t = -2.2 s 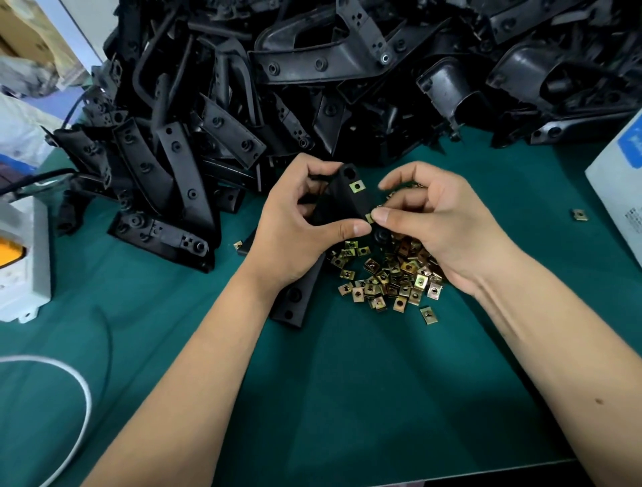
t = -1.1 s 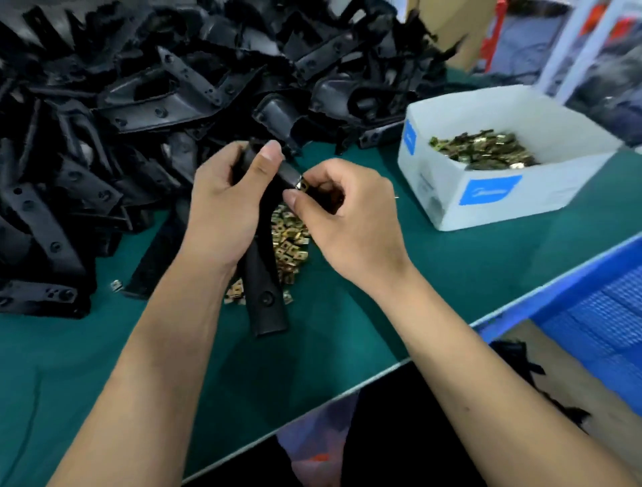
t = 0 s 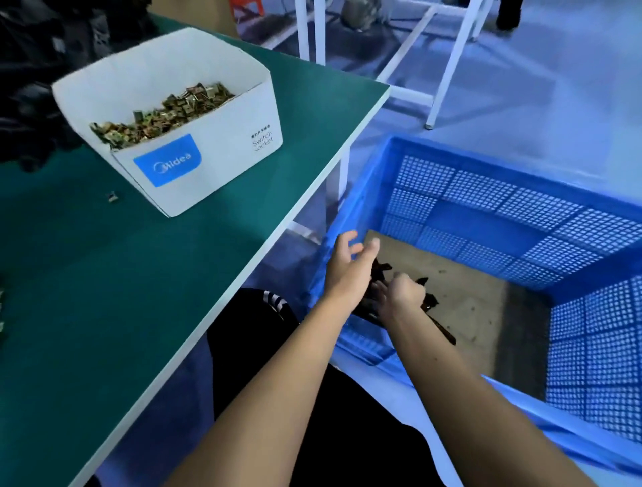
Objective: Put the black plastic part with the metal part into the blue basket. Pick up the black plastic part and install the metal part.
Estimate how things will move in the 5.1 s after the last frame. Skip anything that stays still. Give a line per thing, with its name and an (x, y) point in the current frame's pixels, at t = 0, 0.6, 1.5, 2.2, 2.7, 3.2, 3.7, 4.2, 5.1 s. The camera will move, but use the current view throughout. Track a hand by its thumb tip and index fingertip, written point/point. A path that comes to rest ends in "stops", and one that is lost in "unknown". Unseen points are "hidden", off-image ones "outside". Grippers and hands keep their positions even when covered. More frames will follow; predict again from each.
left hand: (381, 238)/(361, 233) outside outside outside outside outside outside outside outside
right hand: (394, 279)/(390, 275) (7, 207)/(4, 221) outside outside outside outside outside outside outside

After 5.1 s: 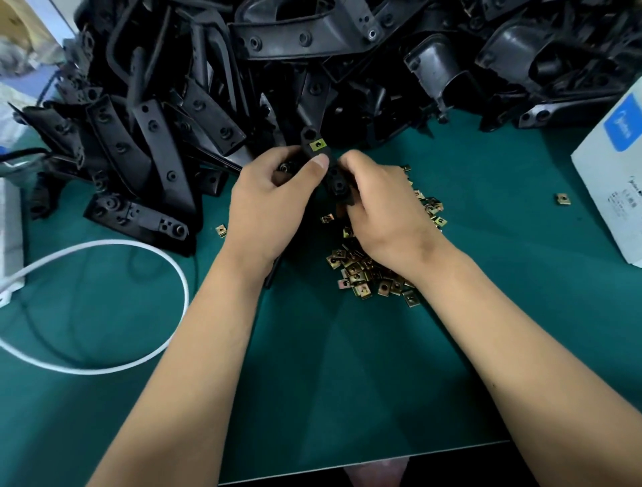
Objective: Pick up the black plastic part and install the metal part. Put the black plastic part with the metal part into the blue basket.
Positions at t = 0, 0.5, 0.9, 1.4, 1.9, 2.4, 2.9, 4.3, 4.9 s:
black plastic bracket: (321, 177) (322, 179) (326, 178) (330, 179) (333, 182) (304, 172) (317, 175) outside hidden
brass metal clip: (318, 145) (322, 150) (325, 150) (334, 152) (337, 158) (311, 144) (325, 148) hidden hidden
brass metal clip: hidden hidden hidden (356, 178) (352, 189) (332, 173) (345, 177) hidden hidden
left hand: (322, 155)/(323, 155) (327, 170)/(332, 156) (327, 172)/(334, 158) (333, 182)/(338, 159) (343, 187)/(325, 155) (310, 168)/(296, 145) (323, 167)/(310, 144) outside outside
right hand: (348, 191)/(340, 191) (346, 177)/(335, 174) (357, 176)/(349, 175) (363, 181)/(355, 178) (353, 187)/(355, 169) (325, 198)/(335, 183) (328, 186)/(353, 193) outside outside

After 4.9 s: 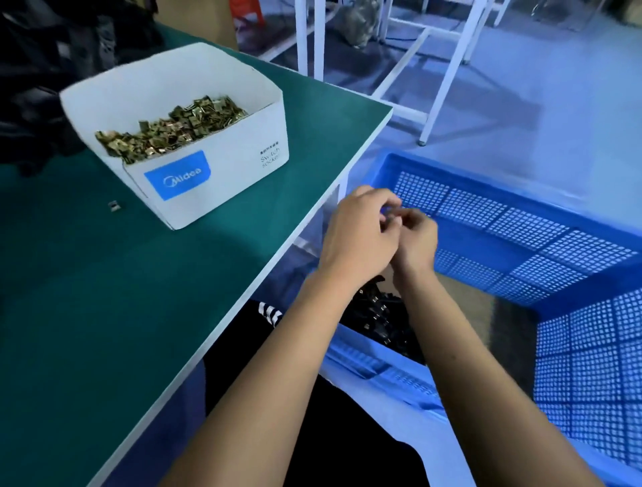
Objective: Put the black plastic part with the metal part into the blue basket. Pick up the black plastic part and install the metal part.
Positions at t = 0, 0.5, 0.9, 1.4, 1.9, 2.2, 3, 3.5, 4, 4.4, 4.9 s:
left hand: (393, 217)/(398, 205) outside outside unknown
right hand: (388, 223)/(385, 219) outside outside outside outside outside outside outside outside outside outside

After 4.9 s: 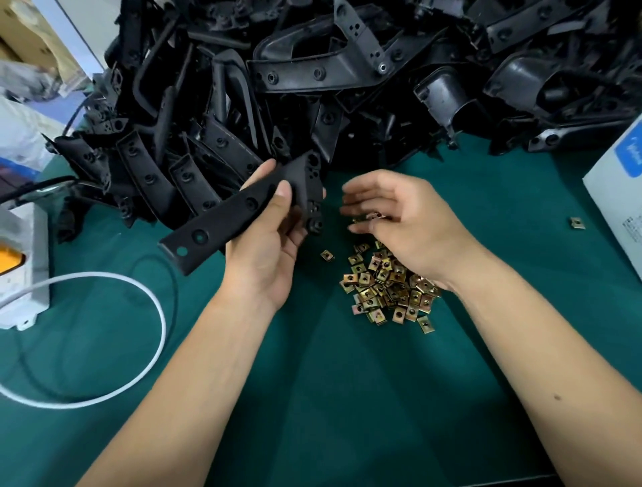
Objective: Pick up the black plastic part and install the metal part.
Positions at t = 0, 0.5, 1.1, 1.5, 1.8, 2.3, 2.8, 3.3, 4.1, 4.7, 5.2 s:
black plastic bracket: (263, 199) (287, 195) (269, 205) (266, 205) (269, 207) (277, 204) (235, 196) (256, 202) (283, 205) (292, 206) (293, 201)
brass metal clip: hidden (357, 219) (352, 204) (339, 213) (331, 210) (328, 220) (291, 200) (308, 209) (330, 224) (336, 235) (347, 226)
brass metal clip: hidden hidden hidden hidden hidden hidden hidden (346, 214) (350, 190) (350, 199) (356, 188)
left hand: (287, 187)/(279, 163) (330, 217)/(311, 206) (301, 190)/(320, 185) (298, 190)/(316, 184) (300, 191)/(322, 193) (313, 196)/(338, 197) (266, 178)/(287, 172) (287, 189)/(303, 183) (316, 196)/(328, 189) (328, 207)/(338, 197) (335, 198)/(355, 210)
right hand: (376, 229)/(347, 199) (356, 201)/(357, 203) (351, 212)/(342, 193) (344, 212)/(339, 198) (335, 214)/(336, 207) (335, 225)/(334, 204) (312, 261)/(324, 252) (353, 207)/(334, 206) (354, 199)/(354, 193) (354, 209)/(364, 182) (359, 196)/(365, 160)

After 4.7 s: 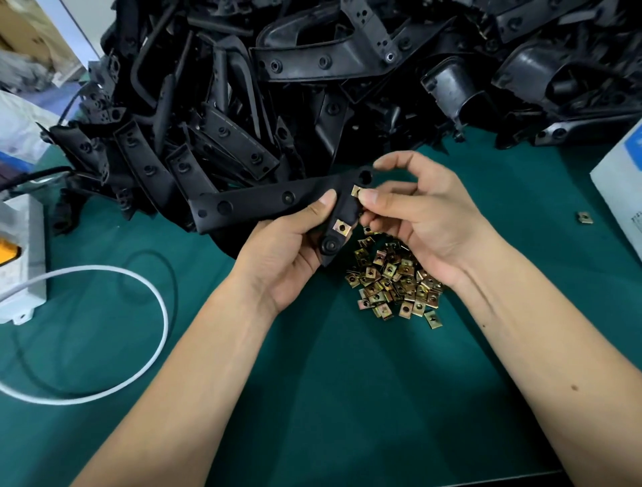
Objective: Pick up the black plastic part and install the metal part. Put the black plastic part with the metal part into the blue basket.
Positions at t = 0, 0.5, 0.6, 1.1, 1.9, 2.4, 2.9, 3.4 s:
black plastic bracket: (299, 198) (300, 192) (301, 192) (322, 183) outside outside hidden hidden
brass metal clip: (342, 228) (353, 219) (353, 218) hidden hidden hidden hidden hidden
brass metal clip: (357, 192) (363, 180) (363, 180) hidden hidden hidden hidden hidden
left hand: (334, 199)/(344, 189) (342, 190)/(362, 202) (343, 197)/(358, 203) (349, 203)/(340, 212) outside outside outside outside
right hand: (361, 201)/(371, 174) (366, 188)/(373, 151) (365, 187)/(372, 157) (358, 176)/(391, 162) outside outside outside outside

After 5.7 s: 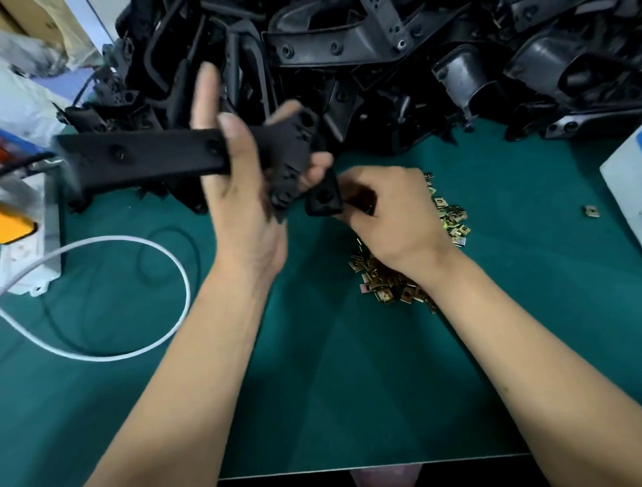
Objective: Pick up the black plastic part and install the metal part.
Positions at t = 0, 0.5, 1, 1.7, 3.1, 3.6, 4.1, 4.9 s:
black plastic bracket: (206, 156) (272, 182) (271, 185) (277, 184) (215, 176) (320, 188) (309, 189) (311, 187)
brass metal clip: hidden (362, 172) (340, 184) (342, 188) (278, 172) (367, 213) (360, 208) (360, 208)
brass metal clip: hidden hidden hidden hidden hidden (395, 170) (380, 174) (375, 170)
left hand: (236, 124)/(219, 85) (318, 166)/(300, 134) (313, 164)/(303, 141) (329, 169)/(317, 142) (259, 148)/(253, 124) (359, 188)/(356, 150) (351, 181)/(345, 152) (353, 180)/(354, 152)
right hand: (335, 203)/(328, 193) (366, 176)/(365, 162) (347, 190)/(348, 179) (347, 184)/(356, 172) (310, 178)/(302, 177) (389, 174)/(387, 172) (386, 178)/(385, 173) (407, 151)/(386, 151)

